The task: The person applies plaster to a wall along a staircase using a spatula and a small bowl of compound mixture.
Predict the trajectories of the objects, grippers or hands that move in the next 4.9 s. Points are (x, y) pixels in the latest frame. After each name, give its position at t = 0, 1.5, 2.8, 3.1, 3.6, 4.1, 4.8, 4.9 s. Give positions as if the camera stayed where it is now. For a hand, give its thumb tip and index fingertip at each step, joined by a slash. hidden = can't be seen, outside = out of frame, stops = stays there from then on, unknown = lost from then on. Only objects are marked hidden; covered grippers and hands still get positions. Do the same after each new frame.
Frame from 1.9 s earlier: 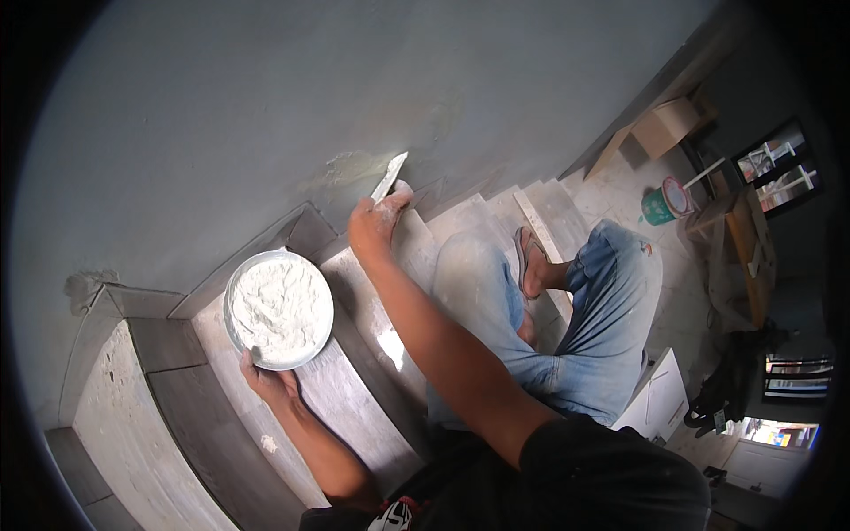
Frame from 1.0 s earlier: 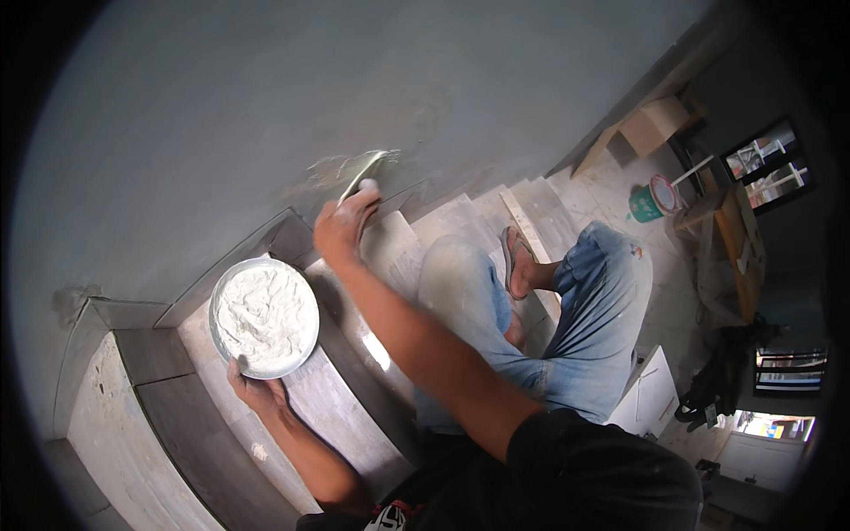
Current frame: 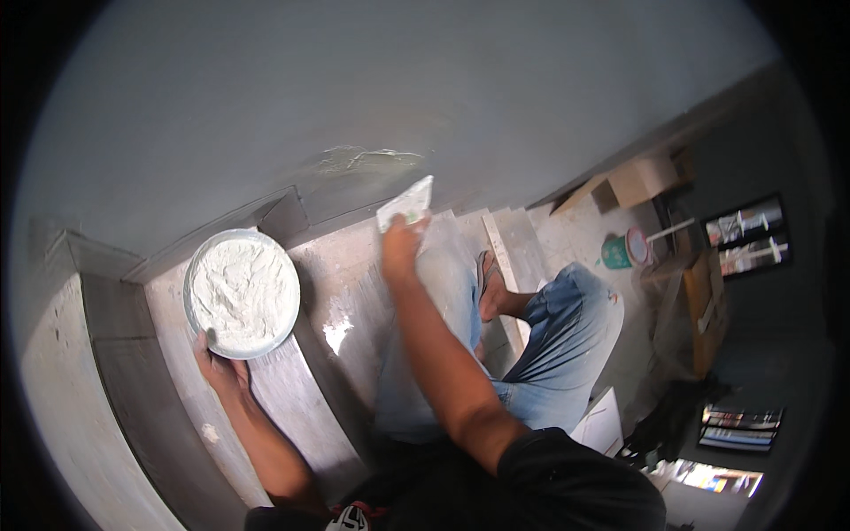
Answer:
round bowl of white plaster: (242, 295) (231, 294) (235, 293) (235, 293) (235, 293) (233, 294) (212, 345) (209, 345)
flat plaster spatula: (405, 206) (292, 197) (394, 198) (360, 199) (390, 206) (522, 224) (383, 199) (381, 201)
left hand: (201, 333)/(211, 310) (194, 333)/(203, 304) (198, 333)/(207, 306) (199, 333)/(207, 306) (197, 333)/(207, 305) (194, 331)/(205, 300) (197, 388)/(195, 364) (194, 387)/(193, 363)
right hand: (399, 218)/(424, 208) (290, 230)/(305, 196) (388, 202)/(405, 190) (357, 206)/(379, 193) (395, 218)/(404, 195) (531, 235)/(531, 216) (378, 206)/(396, 204) (378, 205)/(392, 204)

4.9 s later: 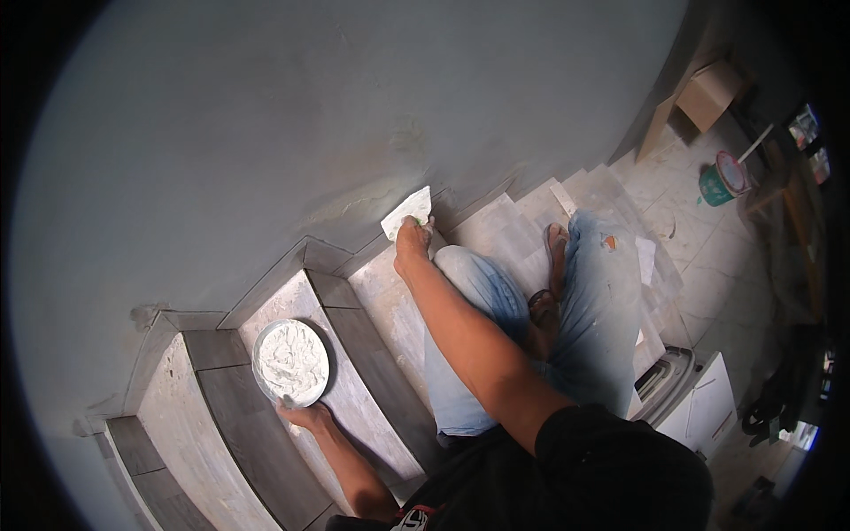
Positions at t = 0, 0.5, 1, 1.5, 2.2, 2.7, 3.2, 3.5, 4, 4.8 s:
round bowl of white plaster: (291, 364) (292, 365) (291, 363) (292, 363) (297, 359) (303, 352) stops
flat plaster spatula: (408, 214) (381, 215) (341, 228) (407, 210) (411, 209) (410, 197) (395, 182) (412, 204) (371, 188) (361, 210)
left hand: (279, 396)/(280, 379) (280, 399)/(279, 381) (279, 397)/(279, 381) (284, 391)/(280, 383) (283, 393)/(284, 375) (290, 390)/(290, 374) (294, 392)/(294, 376) (294, 390)/(295, 375) (297, 392)/(297, 374) (289, 393)/(291, 372)
right hand: (402, 220)/(424, 211) (375, 223)/(401, 217) (344, 241)/(361, 226) (400, 217)/(411, 207) (416, 220)/(416, 206) (409, 198)/(412, 182) (398, 187)/(400, 167) (413, 205)/(414, 186) (373, 186)/(376, 168) (364, 207)/(367, 189)

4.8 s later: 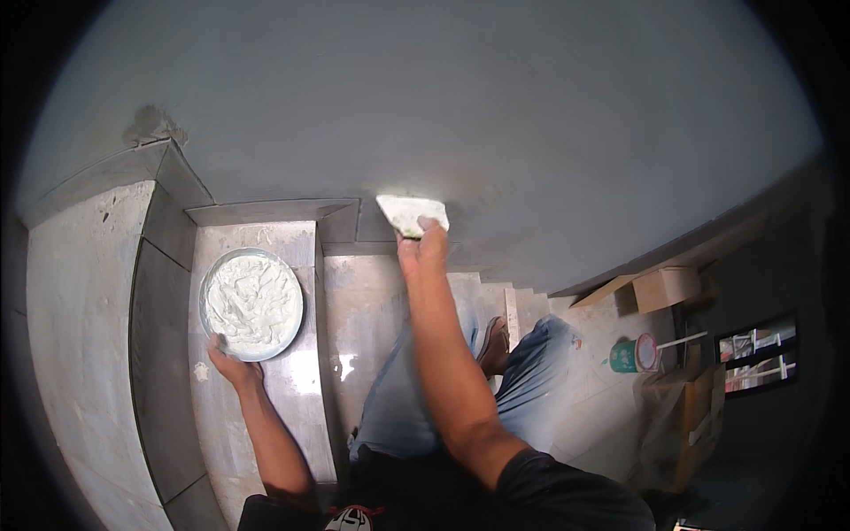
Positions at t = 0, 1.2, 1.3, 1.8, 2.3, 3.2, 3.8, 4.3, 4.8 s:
round bowl of white plaster: (252, 304) (263, 296) (264, 299) (258, 329) (271, 324) stops
flat plaster spatula: (413, 215) (510, 247) (512, 242) (256, 150) (167, 125) (178, 79) (128, 90) (138, 69) (172, 155)
left hand: (214, 334)/(226, 312) (218, 328)/(229, 308) (220, 327)/(232, 307) (212, 337)/(232, 318) (225, 329)/(244, 311) stops
right hand: (422, 215)/(427, 203) (513, 258)/(514, 236) (518, 256)/(519, 233) (274, 174)/(267, 140) (195, 151)/(156, 146) (214, 88)/(180, 104) (151, 73)/(123, 89) (161, 70)/(142, 60) (202, 151)/(169, 156)

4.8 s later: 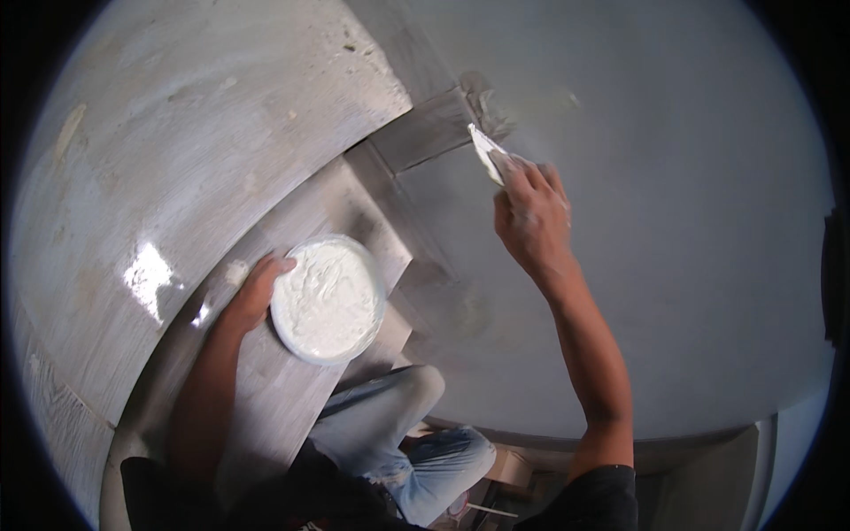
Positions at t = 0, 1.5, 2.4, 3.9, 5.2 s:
round bowl of white plaster: (328, 300) (333, 283) (335, 288) stops
flat plaster spatula: (491, 157) (537, 134) (537, 117) (512, 145) (536, 131)
right hand: (509, 193)/(496, 158) (532, 177)/(516, 137) (537, 154)/(519, 121) (509, 173)/(501, 135) (549, 139)/(550, 131)

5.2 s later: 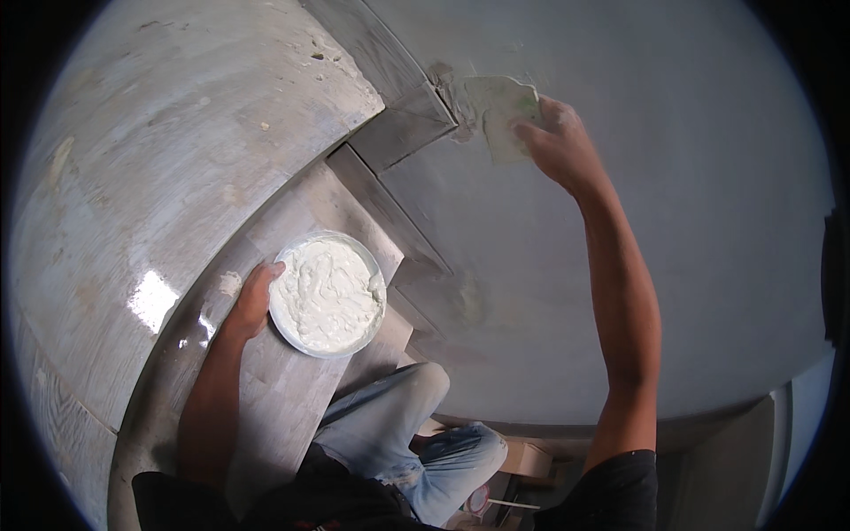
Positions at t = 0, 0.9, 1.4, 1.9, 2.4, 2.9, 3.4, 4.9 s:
flat plaster spatula: (506, 115) (483, 110) (489, 108) (501, 126) (507, 120) (522, 123) (496, 138) (477, 177)
right hand: (518, 122)/(520, 115) (507, 109)/(512, 103) (518, 107)/(518, 106) (529, 128)/(529, 124) (531, 127)/(534, 125) (544, 137)/(546, 132) (518, 149)/(521, 143) (489, 197)/(495, 198)

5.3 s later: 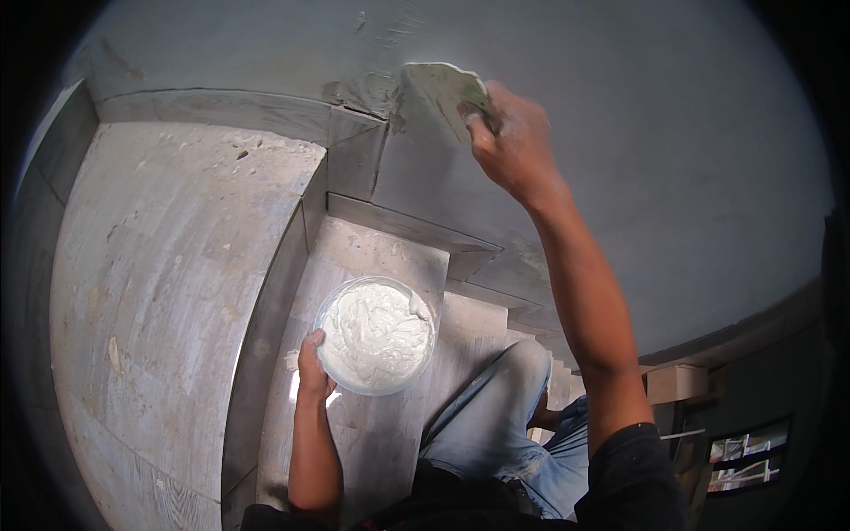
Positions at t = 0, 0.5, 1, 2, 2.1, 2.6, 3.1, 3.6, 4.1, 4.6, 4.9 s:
flat plaster spatula: (449, 96) (378, 94) (445, 224) (430, 275) (428, 256) (444, 138) (457, 121) (437, 124) (449, 103) (460, 135) (440, 123)
left hand: (318, 331)/(344, 320) (321, 331)/(347, 319) (318, 329)/(345, 316) (327, 334)/(336, 314) (326, 335)/(334, 317) (328, 337)/(335, 325) (329, 335)/(340, 321) (333, 339)/(333, 325) (327, 335)/(338, 317) (323, 334)/(336, 318) (320, 332)/(342, 320)
right hand: (475, 115)/(482, 110) (412, 110)/(416, 101) (467, 224)/(457, 214) (458, 297)/(456, 284) (463, 278)/(458, 262) (471, 147)/(471, 142) (478, 133)/(480, 126) (468, 127)/(471, 121) (473, 112)/(475, 106) (472, 148)/(475, 141) (466, 134)/(468, 128)

